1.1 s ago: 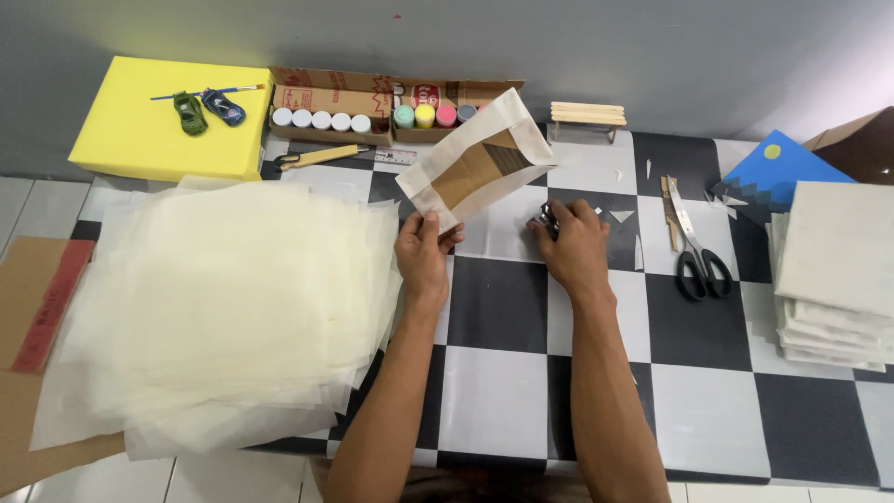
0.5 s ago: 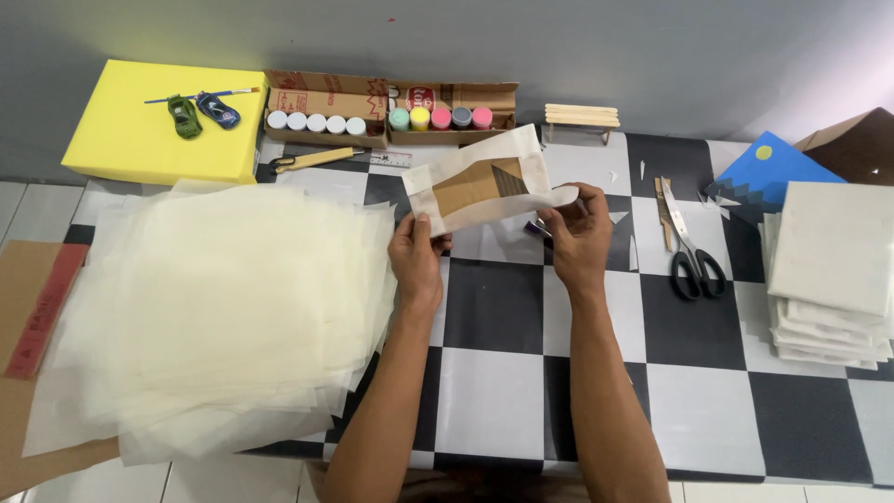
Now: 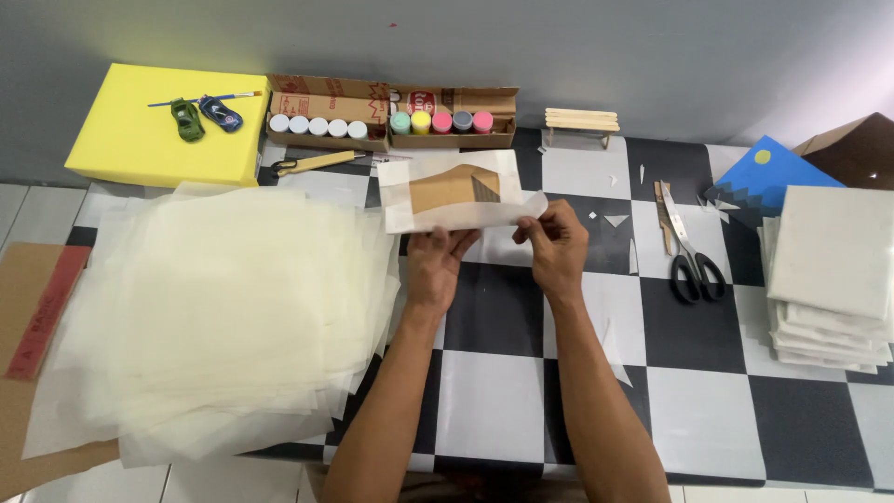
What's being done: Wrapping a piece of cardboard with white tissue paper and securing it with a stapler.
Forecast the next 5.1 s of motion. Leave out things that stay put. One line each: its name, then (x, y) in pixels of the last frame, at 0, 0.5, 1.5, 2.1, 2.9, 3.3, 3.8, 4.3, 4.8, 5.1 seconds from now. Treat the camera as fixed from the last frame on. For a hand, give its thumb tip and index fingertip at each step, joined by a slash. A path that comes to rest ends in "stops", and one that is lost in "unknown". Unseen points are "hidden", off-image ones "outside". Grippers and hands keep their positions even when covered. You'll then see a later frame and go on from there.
cardboard piece wrapped in white tissue paper: (451, 191) (424, 194) (421, 199) (439, 195) (428, 200) (429, 199) (440, 196) (419, 197) (412, 198) (409, 204)
small purple and silver stapler: (559, 235) (559, 235) (559, 235) (559, 235) (559, 235) (559, 235) (559, 235) (559, 230) (531, 226) (505, 237)
left hand: (439, 221)/(432, 194) (476, 230)/(465, 214) (475, 229)/(474, 230) (489, 234)/(492, 232) (471, 228)/(473, 220) (475, 227)/(479, 227) (491, 232)/(483, 225) (473, 228)/(467, 218) (468, 227)/(456, 212) (468, 227)/(458, 214)
right hand: (522, 214)/(529, 222) (482, 228)/(483, 239) (475, 236)/(480, 230) (495, 225)/(496, 222) (493, 221)/(493, 224) (492, 220)/(495, 221) (495, 220)/(495, 224) (537, 220)/(567, 196) (506, 233)/(522, 208) (480, 252)/(492, 220)

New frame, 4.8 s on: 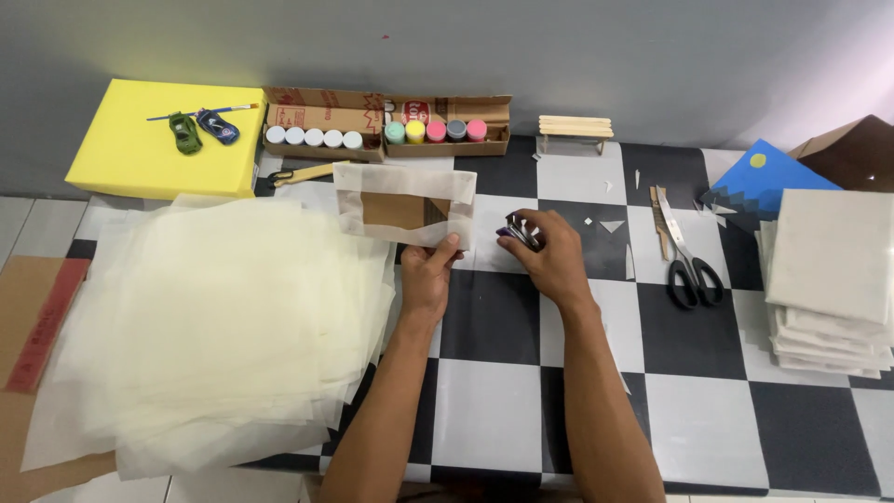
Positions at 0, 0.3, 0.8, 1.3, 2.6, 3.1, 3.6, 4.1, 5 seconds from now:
cardboard piece wrapped in white tissue paper: (405, 207) (402, 212) (424, 217) (426, 213) (422, 201) (455, 255) (490, 249) (488, 255) (489, 243)
small purple and silver stapler: (522, 233) (496, 244) (496, 251) (494, 250) (496, 249) (585, 228) (587, 234) (591, 246) (591, 246)
left hand: (461, 234)/(450, 219) (462, 235)/(451, 222) (474, 238)/(471, 229) (476, 235)/(467, 232) (452, 230)/(450, 229) (450, 235)/(448, 223) (442, 250)/(454, 214) (445, 252)/(448, 205) (461, 244)/(449, 220)
right hand: (501, 240)/(516, 215) (474, 259)/(485, 227) (468, 253)/(477, 233) (476, 251)/(481, 251) (474, 247)/(475, 234) (566, 223)/(593, 214) (576, 208)/(596, 194) (522, 230)/(510, 225) (523, 232)/(520, 223)

